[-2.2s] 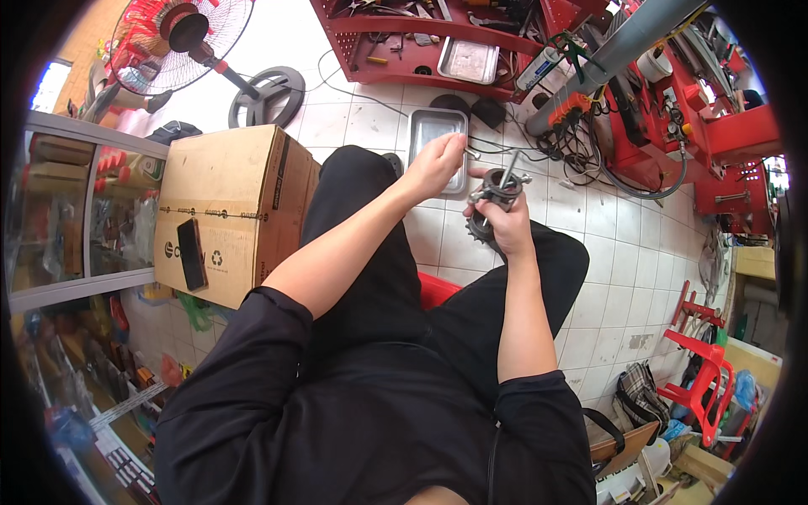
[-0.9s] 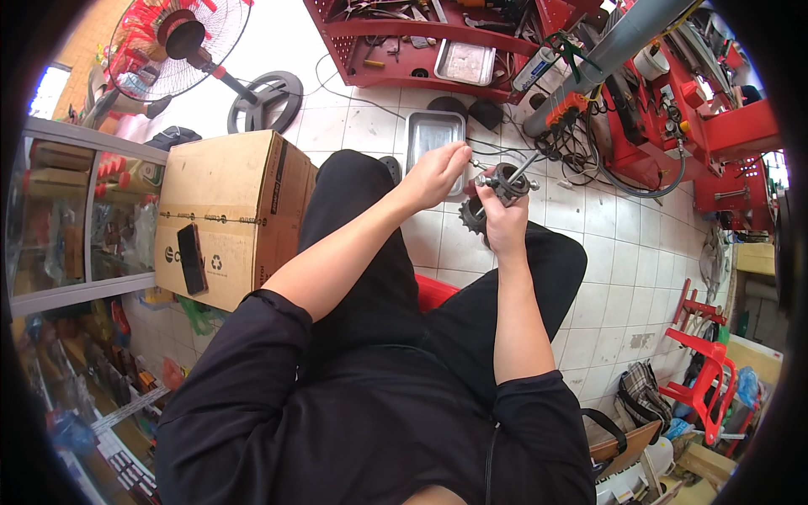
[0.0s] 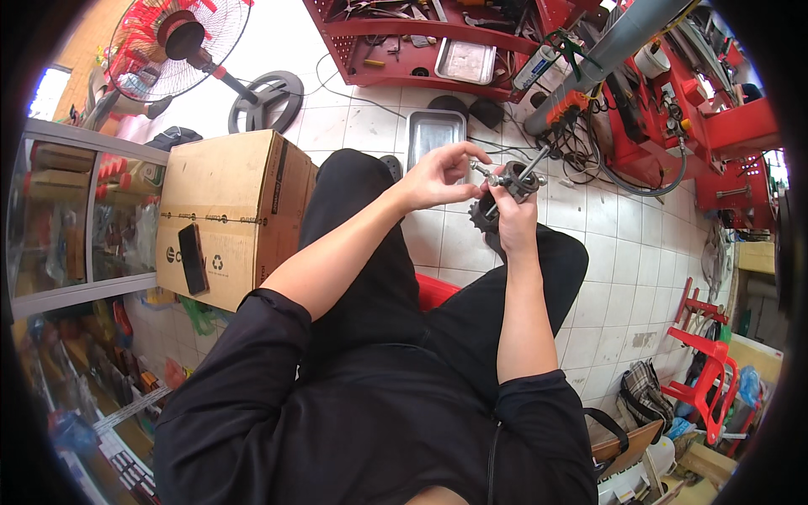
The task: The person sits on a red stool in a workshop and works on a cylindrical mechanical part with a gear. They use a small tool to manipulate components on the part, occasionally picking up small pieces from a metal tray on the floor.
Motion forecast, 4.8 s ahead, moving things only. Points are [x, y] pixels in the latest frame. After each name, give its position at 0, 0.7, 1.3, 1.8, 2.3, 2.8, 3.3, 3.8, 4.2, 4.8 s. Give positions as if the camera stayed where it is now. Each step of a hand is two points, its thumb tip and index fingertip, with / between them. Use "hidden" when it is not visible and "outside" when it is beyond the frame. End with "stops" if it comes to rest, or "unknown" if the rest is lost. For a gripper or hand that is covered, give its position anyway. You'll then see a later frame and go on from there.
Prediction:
left hand: [477, 191]/[478, 172] [475, 201]/[473, 182] [482, 197]/[473, 180] [477, 202]/[473, 180] [475, 202]/[470, 185] [477, 202]/[473, 184] [479, 183]/[478, 166] [480, 175]/[477, 174] [478, 163]/[473, 162] [479, 170]/[473, 167]

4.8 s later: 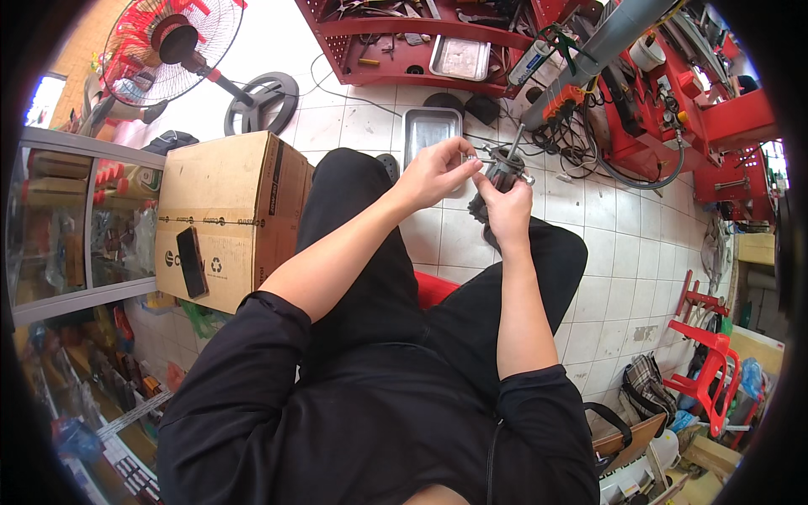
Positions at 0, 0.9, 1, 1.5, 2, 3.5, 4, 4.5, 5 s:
cylindrical metal part with gear and bolts: [496, 181] [507, 166] [507, 166] [505, 166] [508, 168] [502, 171] [491, 171] [479, 174] [482, 165]
small metal screw: [476, 158] [480, 178] [479, 177] [478, 179] [480, 177] [480, 171] [479, 169] [472, 171] hidden
left hand: [476, 166]/[470, 163] [484, 192]/[474, 174] [483, 193]/[473, 175] [481, 194]/[473, 176] [481, 193]/[470, 171] [475, 160]/[477, 158] [472, 161]/[484, 161] [468, 161]/[472, 162] [457, 142]/[459, 144]
right hand: [477, 175]/[489, 178] [498, 176]/[522, 153] [498, 177]/[521, 152] [498, 178]/[519, 151] [488, 177]/[513, 153] [482, 176]/[507, 158] [476, 174]/[487, 163] [465, 178]/[478, 165] [473, 161]/[481, 153]

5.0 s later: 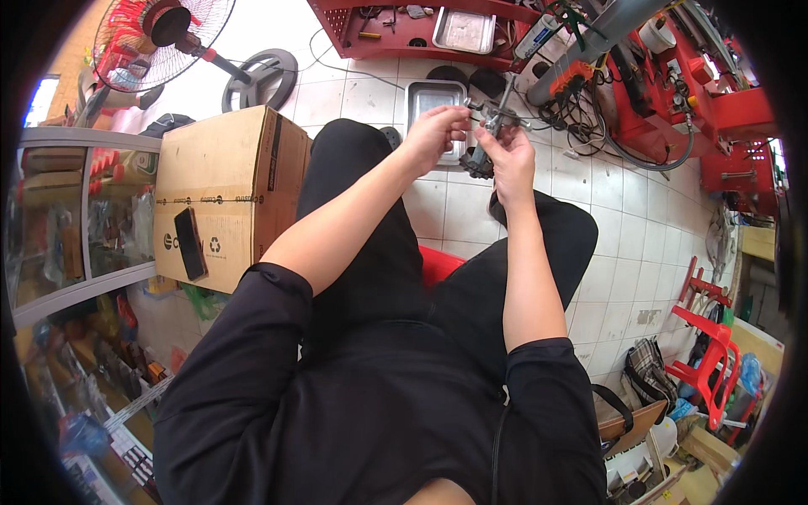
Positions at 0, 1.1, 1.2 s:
cylindrical metal part with gear and bolts: [489, 136] [520, 114] [569, 142]
left hand: [462, 112]/[464, 115] [563, 124]/[556, 129] [585, 115]/[574, 123]
right hand: [479, 131]/[487, 123] [585, 164]/[590, 156] [624, 184]/[623, 175]

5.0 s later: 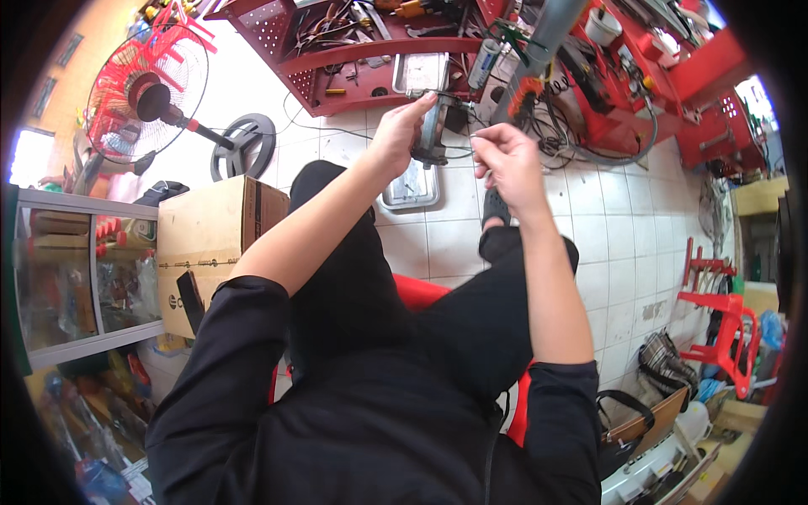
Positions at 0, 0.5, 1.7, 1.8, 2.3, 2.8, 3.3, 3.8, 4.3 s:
cylindrical metal part with gear and bolts: [433, 128] [447, 137] [443, 120] [442, 125] [458, 153] [456, 168] [463, 157] [466, 156] [461, 161]
small metal screw: [473, 136] [457, 123] [467, 128] [468, 129] hidden hidden hidden [478, 125] [458, 136]
left hand: [436, 96]/[441, 113] [435, 112]/[450, 123] [424, 120]/[442, 112] [422, 120]/[437, 115] [447, 127]/[459, 145] [444, 141]/[455, 160] [447, 138]/[464, 155] [435, 120]/[446, 126] [455, 130]/[455, 137]
right hand: [480, 141]/[480, 143] [457, 125]/[458, 128] [449, 133]/[450, 132] [468, 132]/[468, 132] [476, 135]/[473, 134] [471, 139]/[468, 140] [486, 133]/[483, 133] [478, 128]/[475, 129] [460, 132]/[460, 138]

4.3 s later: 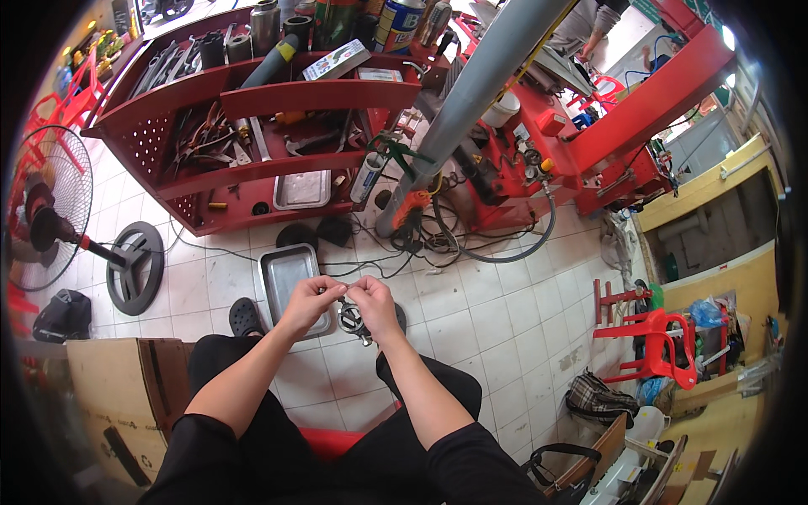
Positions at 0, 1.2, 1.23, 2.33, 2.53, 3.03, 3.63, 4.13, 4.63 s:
cylindrical metal part with gear and bolts: [352, 319] [369, 314] [369, 314] [343, 286] stops
left hand: [343, 286]/[344, 291] [356, 302]/[360, 308] [356, 303]/[360, 309] [335, 276]/[339, 281] stops
right hand: [348, 287]/[349, 292] [388, 258]/[374, 271] [387, 258]/[373, 272] [351, 279]/[346, 277] stops

